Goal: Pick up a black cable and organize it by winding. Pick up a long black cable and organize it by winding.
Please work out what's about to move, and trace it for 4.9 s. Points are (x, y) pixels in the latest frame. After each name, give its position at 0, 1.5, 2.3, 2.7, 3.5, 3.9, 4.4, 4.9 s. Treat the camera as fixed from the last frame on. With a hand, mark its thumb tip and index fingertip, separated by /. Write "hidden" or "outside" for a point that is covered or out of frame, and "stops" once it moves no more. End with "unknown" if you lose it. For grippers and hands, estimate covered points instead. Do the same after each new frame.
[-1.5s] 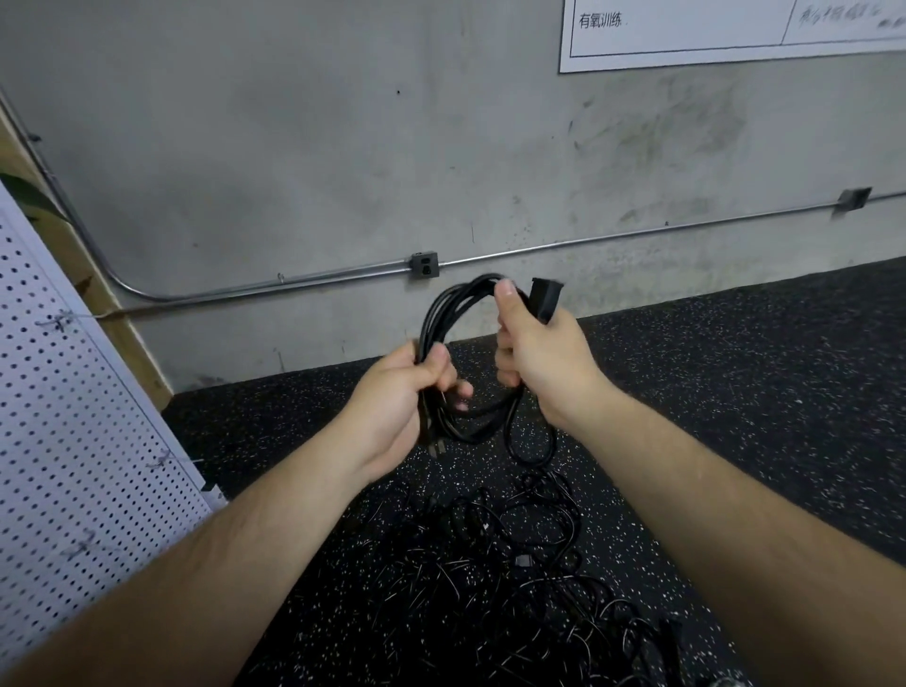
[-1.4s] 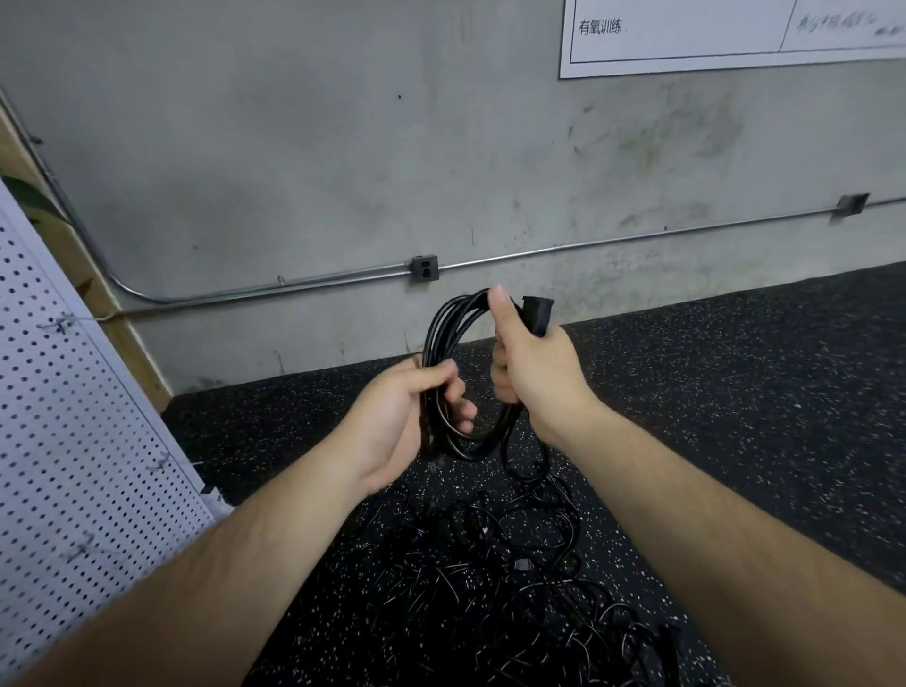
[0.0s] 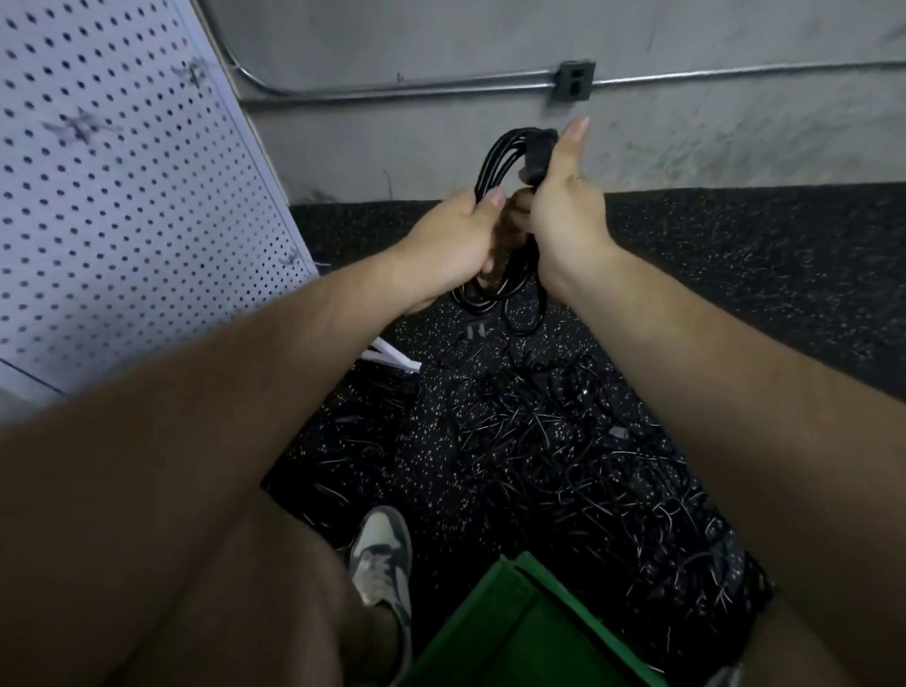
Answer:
black power cable: (507, 227) (420, 443) (440, 461) hidden hidden hidden hidden hidden
long black power cable: hidden hidden (566, 485) (767, 313) outside outside (850, 67) (898, 141)
left hand: (502, 189)/(502, 229) (411, 468)/(395, 446) (569, 511)/(567, 468) (746, 335)/(762, 318) (898, 270)/(894, 231) outside (887, 40)/outside (843, 268)/(865, 285)
right hand: (576, 118)/(507, 189) (423, 456)/(435, 459) (577, 486)/(582, 474) (779, 315)/(793, 335) outside outside (757, 270)/(750, 294) outside

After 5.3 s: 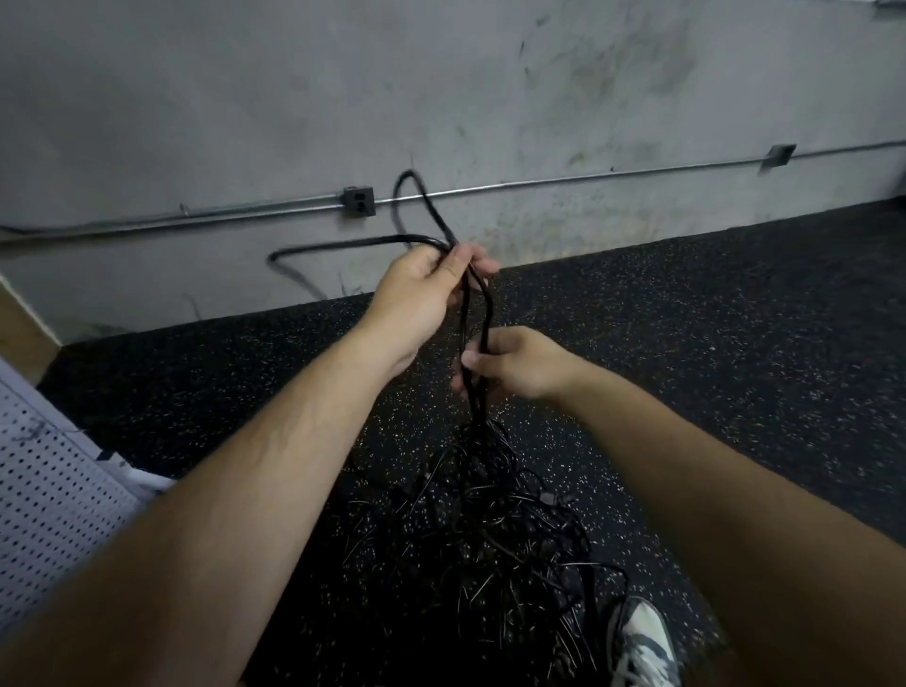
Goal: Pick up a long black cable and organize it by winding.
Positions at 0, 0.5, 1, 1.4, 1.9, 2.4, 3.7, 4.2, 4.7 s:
long black power cable: (470, 290) (454, 292) (503, 311) (479, 309) (516, 311) (525, 317) (488, 320) (462, 295) (445, 319)
left hand: (463, 246)/(481, 256) (473, 303)/(483, 327) (517, 331)/(525, 338) (483, 260)/(504, 276) (543, 379)/(547, 397) (523, 353)/(533, 371) (493, 333)/(497, 360) (460, 273)/(469, 300) (378, 261)/(393, 272)
right hand: (465, 356)/(460, 370) (474, 287)/(462, 305) (498, 235)/(494, 255) (474, 382)/(454, 368) (525, 206)/(510, 227) (539, 218)/(515, 236) (497, 277)/(499, 288) (460, 413)/(447, 404) (578, 406)/(580, 409)

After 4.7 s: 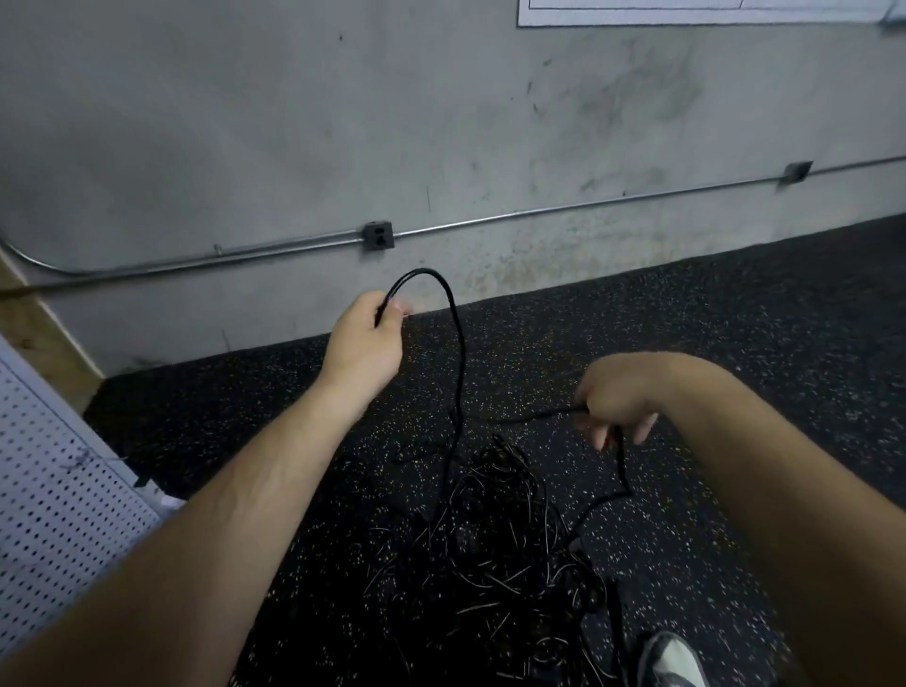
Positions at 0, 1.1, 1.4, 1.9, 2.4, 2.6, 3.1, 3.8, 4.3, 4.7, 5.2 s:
long black power cable: (459, 347) (383, 300) (385, 318) (373, 323) (452, 341) (439, 351) (443, 353) (427, 333) (450, 360) (469, 348) (470, 347)
left hand: (395, 295)/(409, 304) (395, 302)/(415, 300) (384, 298)/(399, 310) (340, 295)/(363, 311) (408, 298)/(446, 329) (426, 321)/(452, 332) (415, 299)/(428, 325) (385, 280)/(406, 318) (418, 322)/(428, 359) (462, 347)/(484, 313) (486, 354)/(475, 319)
right hand: (591, 430)/(594, 433) (434, 371)/(399, 357) (413, 363)/(414, 343) (485, 327)/(473, 345) (488, 296)/(483, 310) (486, 311)/(470, 327) (470, 313)/(471, 329) (487, 302)/(453, 334) (492, 294)/(465, 323) (425, 305)/(464, 315) (433, 300)/(440, 296)

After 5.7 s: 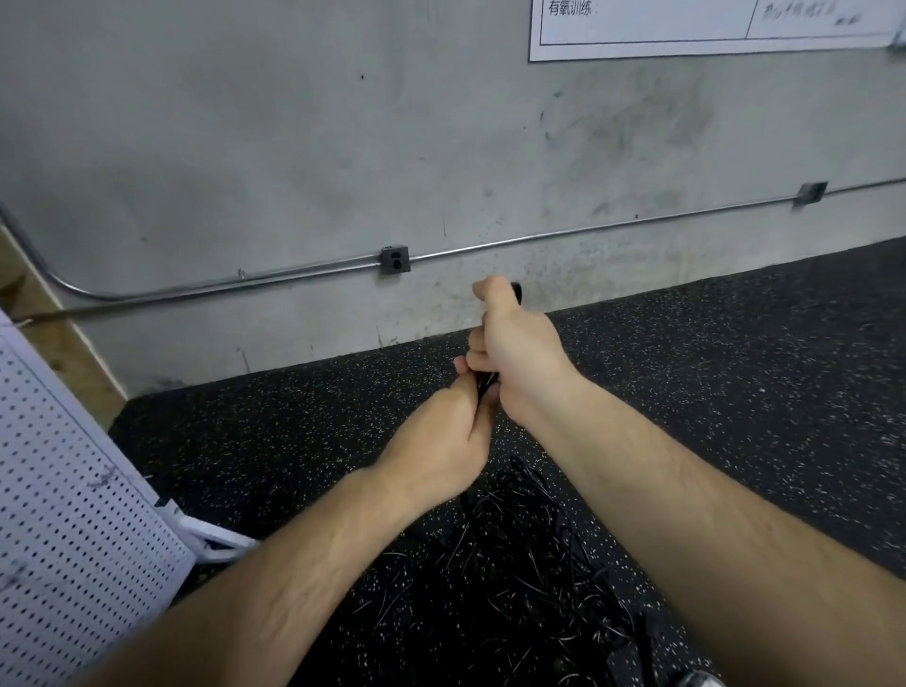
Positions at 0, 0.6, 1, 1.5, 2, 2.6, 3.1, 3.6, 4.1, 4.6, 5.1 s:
long black power cable: (486, 380) (372, 334) (259, 303) (356, 351) (395, 348) (396, 332) (440, 365) (472, 388) (469, 404) (366, 331) (292, 303)
left hand: (493, 390)/(490, 406) (365, 326)/(392, 344) (250, 291)/(288, 304) (348, 335)/(369, 348) (373, 334)/(400, 340) (387, 337)/(421, 362) (396, 309)/(417, 384) (425, 380)/(439, 402) (422, 332)/(461, 372) (296, 277)/(315, 301) (199, 266)/(219, 283)
right hand: (472, 290)/(472, 326) (388, 437)/(402, 427) (488, 479)/(504, 502) (486, 333)/(488, 356) (459, 296)/(486, 339) (477, 282)/(483, 344) (468, 304)/(457, 320) (484, 321)/(471, 327) (468, 316)/(448, 318) (472, 404)/(469, 426) (522, 393)/(526, 420)

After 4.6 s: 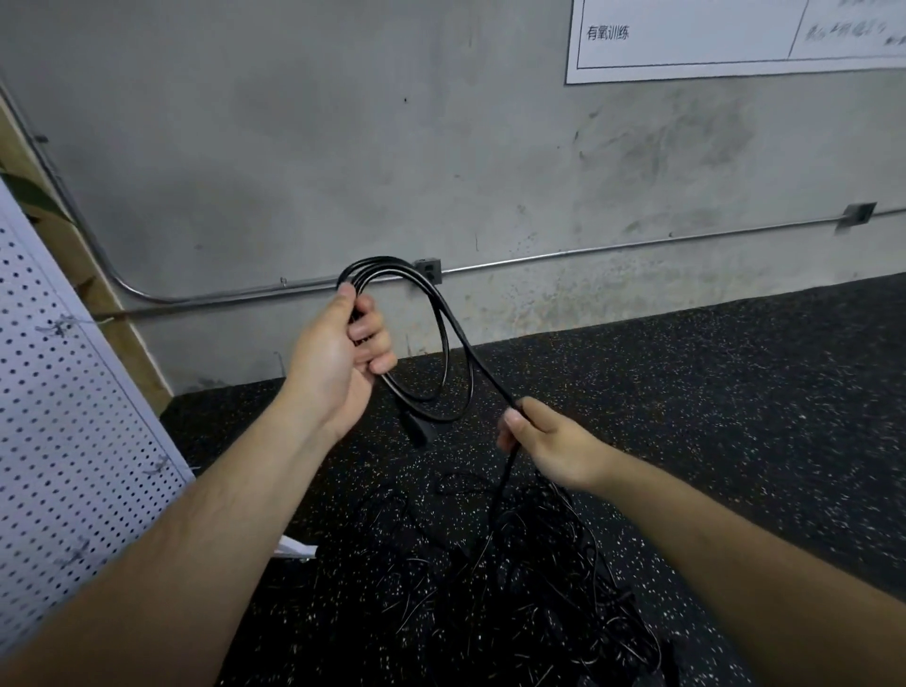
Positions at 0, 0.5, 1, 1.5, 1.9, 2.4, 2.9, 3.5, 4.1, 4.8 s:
long black power cable: (411, 337) (346, 309) (429, 367) (441, 382) (447, 379) (441, 391) (431, 387) (372, 340) (368, 350) (396, 357)
left hand: (351, 286)/(369, 307) (267, 273)/(286, 289) (417, 320)/(432, 357) (395, 307)/(406, 337) (403, 297)/(415, 341) (403, 320)/(426, 346) (473, 346)/(434, 358) (377, 305)/(341, 314) (379, 314)/(345, 317) (406, 326)/(372, 336)
right hand: (506, 411)/(502, 432) (555, 402)/(558, 429) (438, 405)/(457, 396) (517, 362)/(518, 388) (501, 344)/(494, 352) (460, 370)/(459, 380) (455, 381)/(445, 341) (470, 443)/(474, 455) (497, 436)/(519, 456) (512, 370)/(533, 382)

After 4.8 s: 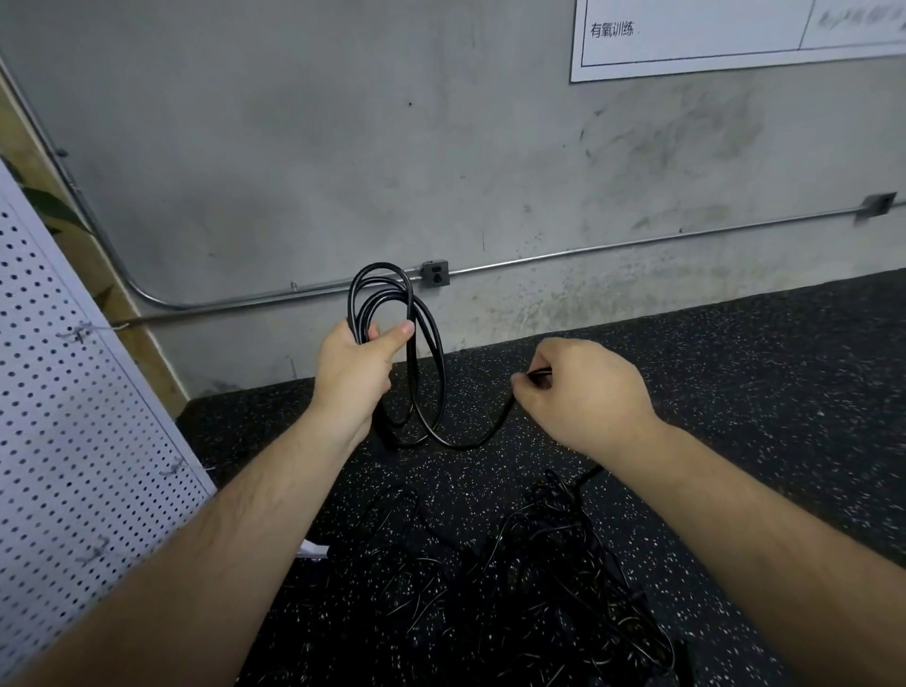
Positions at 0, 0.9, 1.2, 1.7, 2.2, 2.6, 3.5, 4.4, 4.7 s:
long black power cable: (401, 357) (406, 357) (408, 362) (453, 414) (405, 376) (448, 387) (471, 407) (452, 354) (373, 319)
left hand: (411, 326)/(377, 336) (380, 299)/(426, 320) (380, 305)/(408, 331) (471, 330)/(477, 380) (382, 288)/(401, 339) (414, 287)/(435, 354) (449, 321)/(457, 360) (412, 303)/(431, 335) (327, 286)/(348, 314)
right hand: (515, 368)/(537, 380) (577, 309)/(593, 327) (499, 374)/(512, 379) (454, 396)/(500, 365) (543, 382)/(537, 411) (497, 383)/(522, 422) (477, 377)/(478, 403) (489, 346)/(478, 365) (521, 449)/(519, 467)

